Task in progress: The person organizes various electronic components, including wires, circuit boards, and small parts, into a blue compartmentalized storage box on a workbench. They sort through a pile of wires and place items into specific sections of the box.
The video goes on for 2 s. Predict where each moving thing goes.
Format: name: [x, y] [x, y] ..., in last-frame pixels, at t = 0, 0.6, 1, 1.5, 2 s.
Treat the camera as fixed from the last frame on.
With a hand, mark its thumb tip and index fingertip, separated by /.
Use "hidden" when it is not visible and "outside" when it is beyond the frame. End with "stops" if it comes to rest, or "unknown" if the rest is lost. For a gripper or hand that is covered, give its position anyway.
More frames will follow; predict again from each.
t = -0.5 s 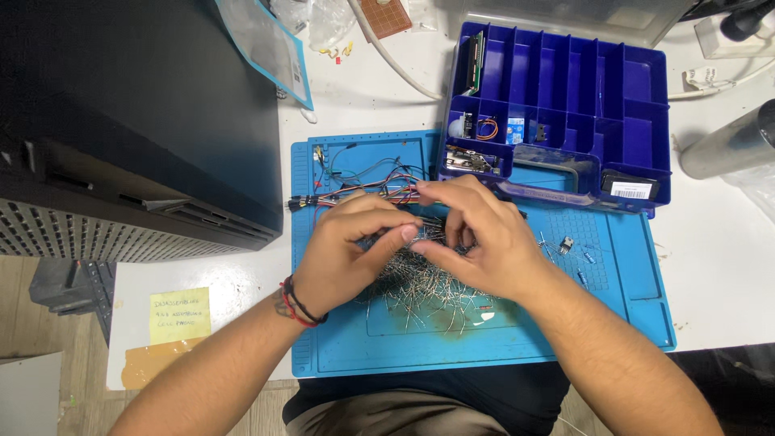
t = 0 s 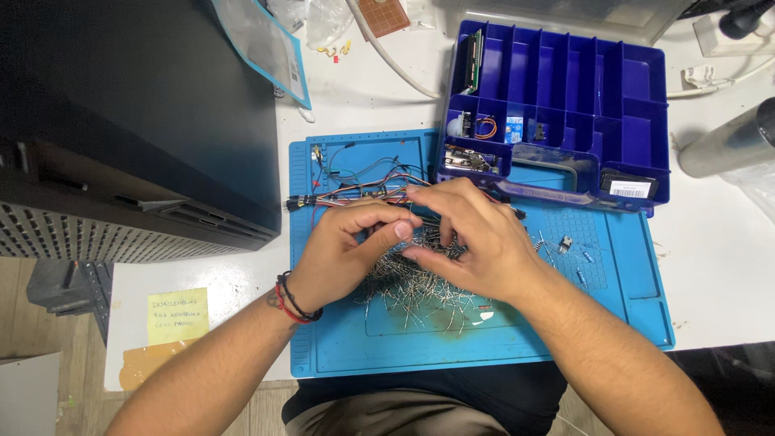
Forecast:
small blue resistor with wire leads: [411, 223] [629, 68] [626, 70] [603, 95] [603, 95]
left hand: [408, 226]/[420, 222] [390, 217]/[404, 216] [405, 231]/[413, 230] [376, 229]/[403, 222] [396, 269]/[403, 261]
right hand: [412, 245]/[410, 193] [596, 100]/[658, 27] [612, 103]/[649, 31] [608, 110]/[659, 42] [515, 159]/[501, 140]

